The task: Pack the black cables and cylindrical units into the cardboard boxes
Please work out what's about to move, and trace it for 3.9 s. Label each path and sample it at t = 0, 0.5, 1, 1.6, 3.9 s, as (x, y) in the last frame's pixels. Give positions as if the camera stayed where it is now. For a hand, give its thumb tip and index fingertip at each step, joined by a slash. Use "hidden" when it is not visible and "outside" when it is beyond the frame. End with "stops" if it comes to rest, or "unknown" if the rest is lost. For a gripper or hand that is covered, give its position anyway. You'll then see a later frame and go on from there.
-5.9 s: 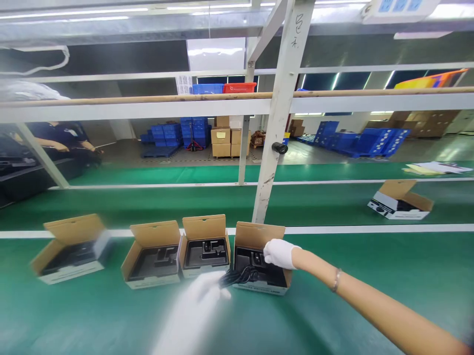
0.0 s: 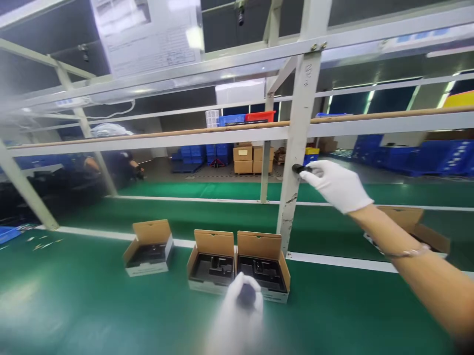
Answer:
black cylindrical unit with cable: (247, 295) (283, 316) (297, 321) (307, 329) (267, 303)
left hand: (241, 274)/(252, 290) (274, 282)/(290, 307) unknown
right hand: (300, 176)/(305, 172) (292, 334)/(279, 319) (307, 331)/(294, 322) (305, 331)/(282, 313) (269, 306)/(258, 298)

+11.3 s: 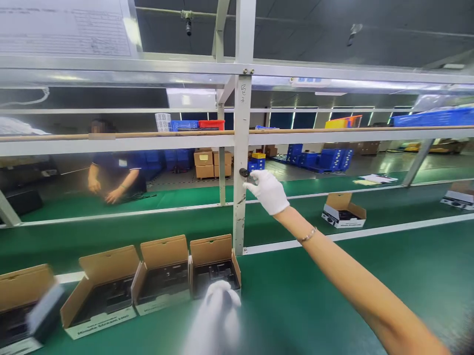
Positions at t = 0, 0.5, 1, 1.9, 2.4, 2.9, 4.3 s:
black cylindrical unit with cable: (296, 286) (221, 296) (251, 318) (260, 321) (252, 314) (228, 281) (236, 269)
open cardboard box with black tray: (215, 269) (215, 269) (215, 269) (215, 269) (215, 269) (226, 270) (220, 264)
left hand: (221, 291)/(228, 291) (215, 273)/(228, 286) (242, 285)/(255, 307) (246, 299)/(261, 308) (239, 298)/(248, 312) unknown
right hand: (247, 184)/(250, 178) (251, 213)/(248, 207) (254, 328)/(247, 327) (261, 332)/(245, 318) (259, 316)/(245, 301) (236, 263)/(232, 261) (233, 272)/(232, 265)

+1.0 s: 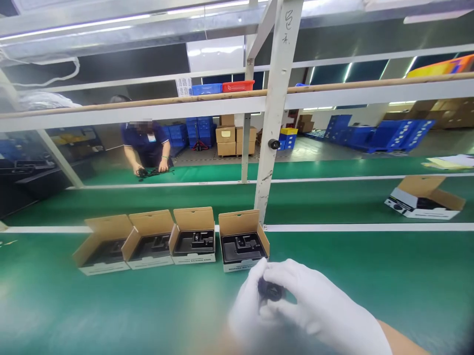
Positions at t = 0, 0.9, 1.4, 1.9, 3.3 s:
black cylindrical unit with cable: (270, 290) (282, 297) (273, 288) (247, 253) (257, 244)
left hand: (264, 260)/(275, 281) (268, 274)/(284, 286) (261, 272)/(269, 285) unknown
right hand: (274, 300)/(267, 297) (281, 305)/(266, 291) (280, 291)/(267, 275) (256, 238)/(252, 236) (253, 246)/(253, 240)

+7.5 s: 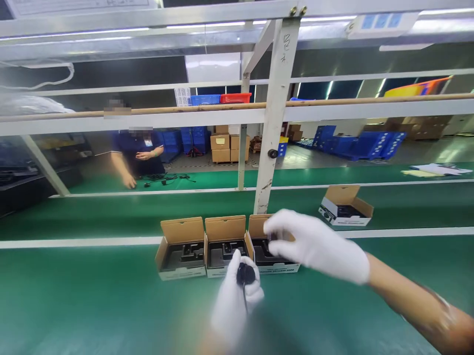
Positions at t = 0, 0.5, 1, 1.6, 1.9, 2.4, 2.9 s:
black cylindrical unit with cable: (245, 274) (278, 300) (294, 295) (293, 295) (288, 299) (277, 257) (268, 262)
left hand: (240, 252)/(251, 266) (272, 266)/(285, 288) (277, 275)/(292, 278) (280, 281)/(288, 280) (276, 280)/(271, 283) (263, 310)/(274, 312) (242, 304)/(253, 306)
right hand: (272, 237)/(267, 232) (288, 308)/(278, 310) (292, 300)/(275, 281) (298, 305)/(275, 276) (296, 309)/(277, 289) (288, 241)/(283, 237) (289, 249)/(283, 247)

